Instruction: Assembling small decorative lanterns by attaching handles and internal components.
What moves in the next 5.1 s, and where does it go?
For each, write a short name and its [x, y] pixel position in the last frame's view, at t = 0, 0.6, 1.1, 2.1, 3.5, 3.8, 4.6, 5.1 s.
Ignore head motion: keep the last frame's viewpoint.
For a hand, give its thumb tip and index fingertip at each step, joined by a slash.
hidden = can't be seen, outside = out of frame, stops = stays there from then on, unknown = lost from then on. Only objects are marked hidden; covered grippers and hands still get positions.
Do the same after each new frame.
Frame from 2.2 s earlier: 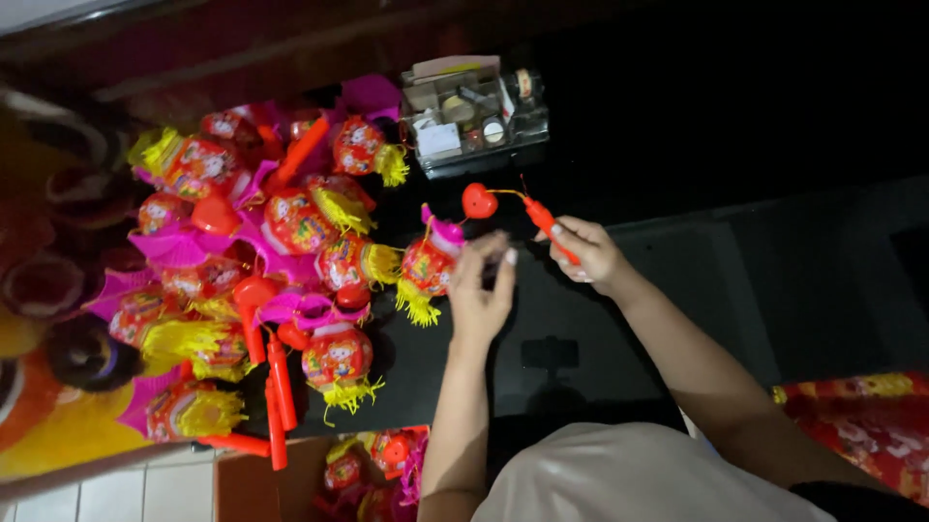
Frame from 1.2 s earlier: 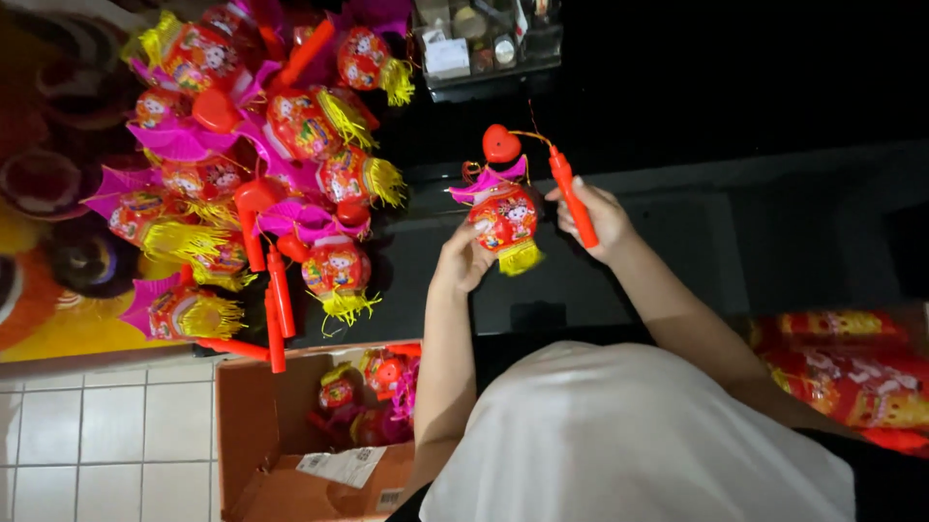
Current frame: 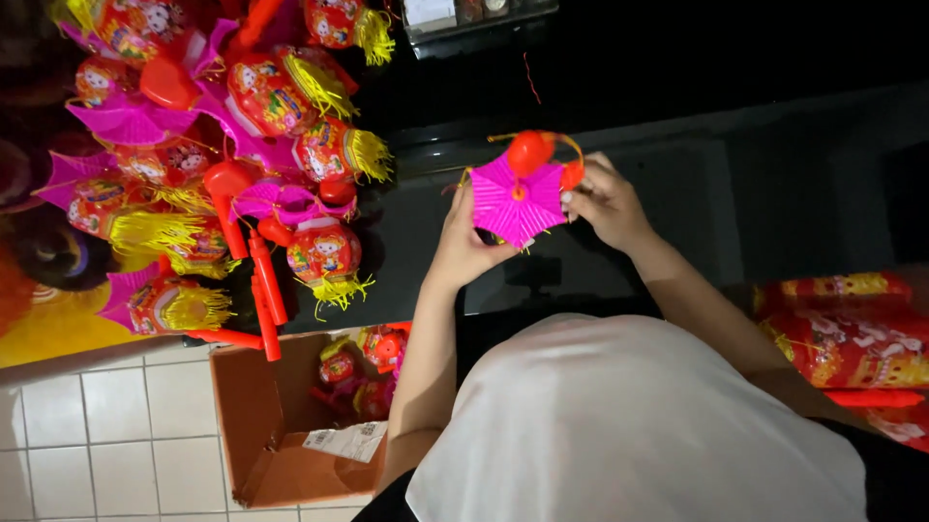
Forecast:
red lantern with pink roof and yellow tassel: [517, 203] [513, 227] [526, 213] [533, 199] [484, 181] [484, 182] [473, 175] [463, 173]
red plastic handle tube: [573, 174] [558, 201] [570, 188] [592, 204] [587, 168] [585, 177] [578, 188] [574, 183]
left hand: [524, 245]/[496, 178] [518, 260]/[510, 216] [488, 221]/[487, 199] [496, 236]/[493, 156] [558, 219]/[554, 217] [577, 185]/[565, 178] [544, 194]/[542, 172] [560, 151]/[569, 139]
right hand: [566, 193]/[562, 170] [561, 227]/[557, 199] [592, 226]/[569, 206] [585, 202]/[580, 179] [590, 164]/[572, 154] [586, 169]/[586, 159] [576, 187]/[570, 167] [578, 170]/[565, 166]

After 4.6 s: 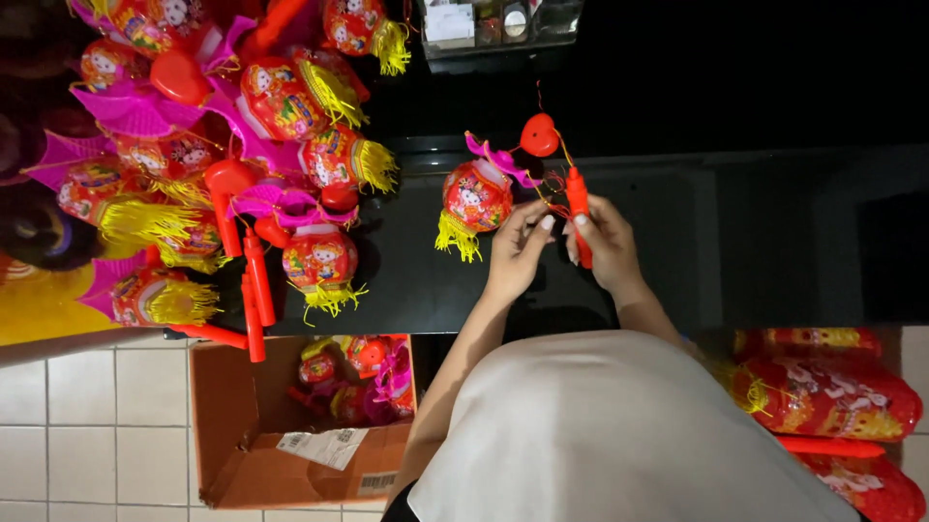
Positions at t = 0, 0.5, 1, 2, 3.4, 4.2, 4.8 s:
red lantern with pink roof and yellow tassel: [478, 196] [468, 193] [456, 188] [438, 194] [439, 195] [430, 195] [428, 195]
red plastic handle tube: [579, 219] [577, 215] [565, 206] [569, 202] [572, 200] [548, 223] [552, 157]
pair of blue and white batteries: hidden hidden hidden hidden hidden [524, 180] [516, 204]
left hand: [546, 223]/[546, 200] [567, 184]/[576, 172] [556, 185]/[562, 168] [541, 176]/[552, 162] [539, 177]/[549, 162] [512, 157]/[529, 156] [509, 157]/[529, 162]
right hand: [577, 218]/[574, 198] [582, 203]/[568, 196] [583, 211]/[568, 205] [578, 224]/[588, 203] [578, 214]/[591, 204] [553, 235]/[555, 225] [553, 148]/[555, 135]

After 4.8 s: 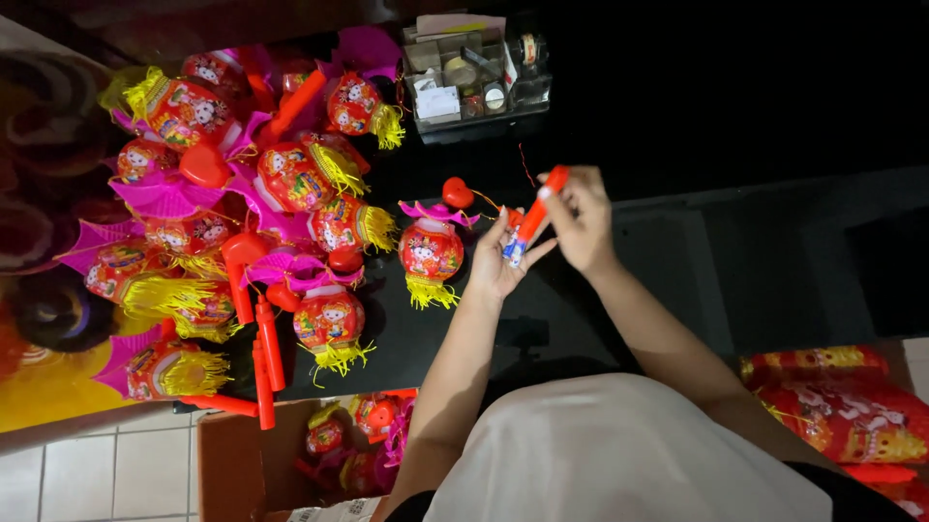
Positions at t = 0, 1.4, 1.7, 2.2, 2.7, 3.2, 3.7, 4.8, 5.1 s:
red plastic handle tube: [541, 206] [535, 191] [580, 217] [559, 244] [541, 247] [545, 250] [547, 249] stops
pair of blue and white batteries: [514, 251] hidden [543, 193] stops
left hand: [503, 209]/[521, 213] [488, 206]/[506, 205] [511, 214]/[521, 205] [524, 218]/[529, 207] [506, 219]/[511, 205] [517, 222]/[512, 209] stops
right hand: [542, 197]/[542, 186] [534, 206]/[539, 167] [573, 204]/[571, 192] [559, 258]/[569, 253] [552, 261]/[556, 261] [547, 261]/[558, 252] [548, 263]/[562, 255] [548, 259]/[559, 246] [555, 253]/[560, 251]

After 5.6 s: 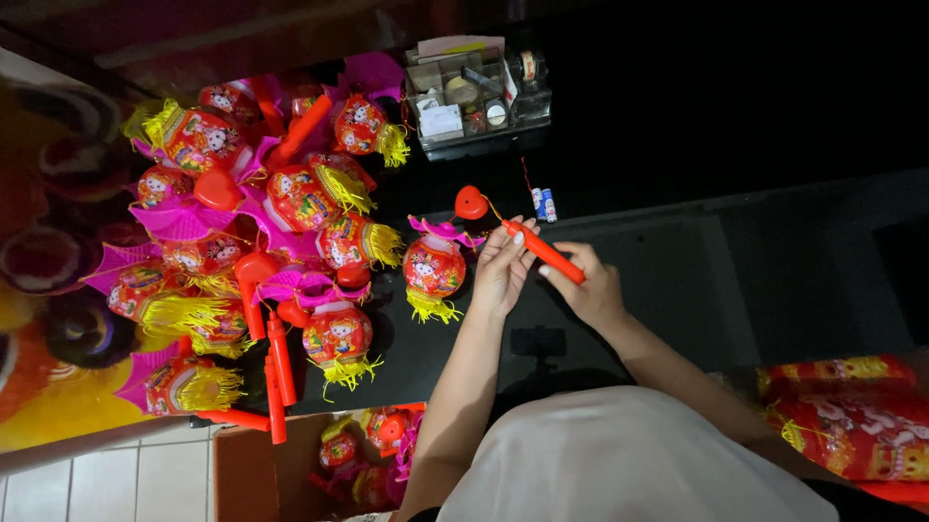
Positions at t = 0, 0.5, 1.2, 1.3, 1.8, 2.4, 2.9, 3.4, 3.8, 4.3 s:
red lantern with pink roof and yellow tassel: [434, 265] [434, 266] [433, 268] [434, 268] [432, 269] [475, 275] [566, 295] [536, 338] [508, 292] [512, 319]
red plastic handle tube: [547, 254] [547, 255] [547, 253] [541, 251] [548, 258] [591, 276] [688, 292] [618, 280] [586, 258] [555, 300]
left hand: [522, 238]/[520, 219] [525, 239]/[521, 219] [524, 240]/[521, 219] [526, 240]/[522, 219] [535, 250]/[530, 226] [570, 322]/[565, 271] [479, 288]/[540, 276] [508, 338]/[546, 314] [491, 303]/[508, 280] [529, 361]/[509, 311]
right hand: [549, 265]/[555, 250] [549, 269]/[554, 267] [547, 269]/[554, 258] [553, 264]/[550, 262] [553, 267]/[546, 257] [597, 279]/[584, 259] [715, 307]/[654, 313] [632, 264]/[598, 268] [593, 244]/[565, 259] [573, 335]/[554, 320]

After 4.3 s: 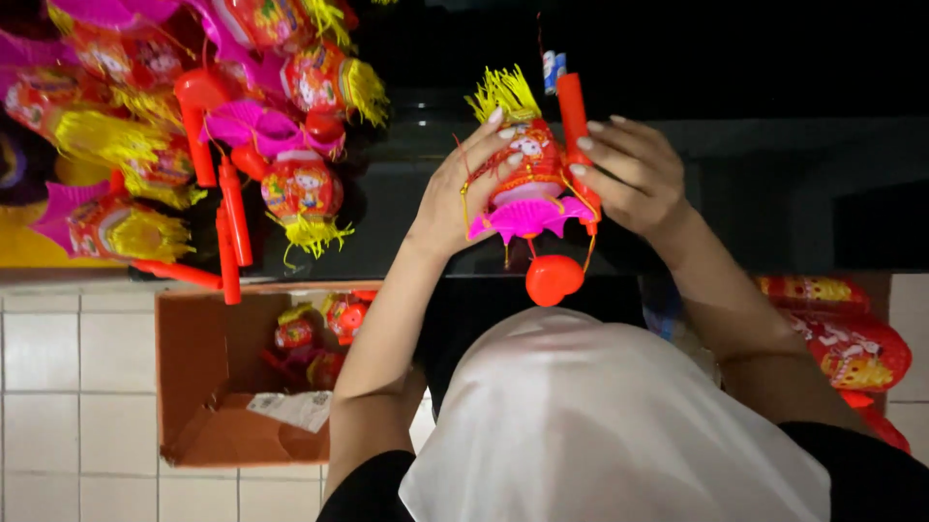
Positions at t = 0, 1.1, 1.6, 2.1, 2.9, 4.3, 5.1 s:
red lantern with pink roof and yellow tassel: [523, 164] [337, 339] [349, 357] stops
red plastic handle tube: [578, 145] [350, 306] [361, 295] stops
left hand: [534, 216]/[523, 150] [333, 352]/[310, 361] [280, 128]/[210, 106] outside outside unknown
right hand: [591, 190]/[571, 171] [379, 333]/[364, 310] [528, 201]/[498, 189] [557, 132]/[524, 122] [554, 131]/[523, 120] [450, 154]/outside [721, 234]/[633, 150]

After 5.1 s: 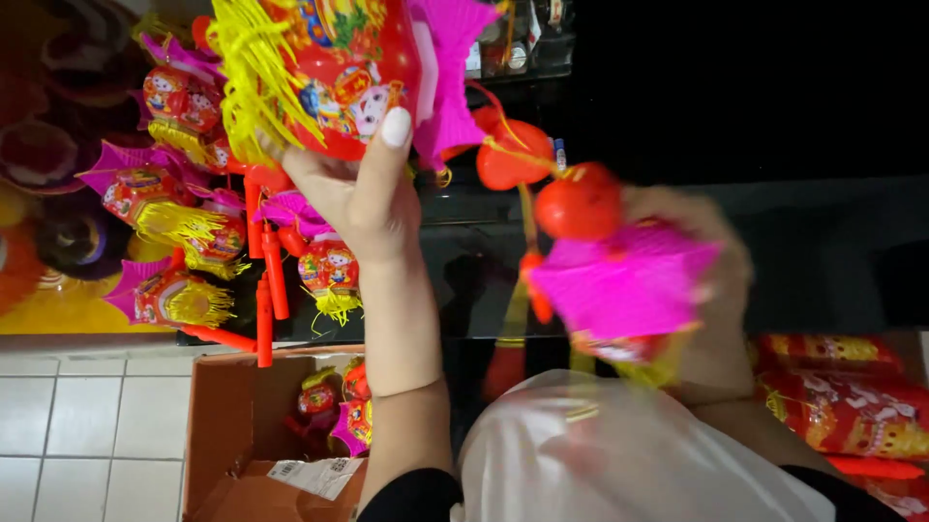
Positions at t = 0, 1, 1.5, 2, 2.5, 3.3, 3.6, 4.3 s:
larger red lantern with pink roof and handle: [345, 70] [392, 79] [398, 208] [492, 217] [538, 254] [474, 250] [474, 221] [498, 225]
small red lantern with pink roof and handle: [627, 304] [538, 229] [487, 149] [479, 146] stops
left hand: [390, 121]/[307, 90] [426, 151]/[374, 67] [449, 268]/[372, 171] [469, 252]/[463, 183] [463, 249]/[449, 203] [475, 265]/[501, 212] [448, 223]/[473, 198] [491, 236]/[497, 199]
right hand: [676, 280]/[603, 213] [517, 237]/[521, 178] [477, 167]/[484, 123] [585, 251]/[578, 191] [585, 265]/[585, 218] [603, 239]/[590, 218] [611, 165]/[580, 200] [590, 184]/[565, 201]

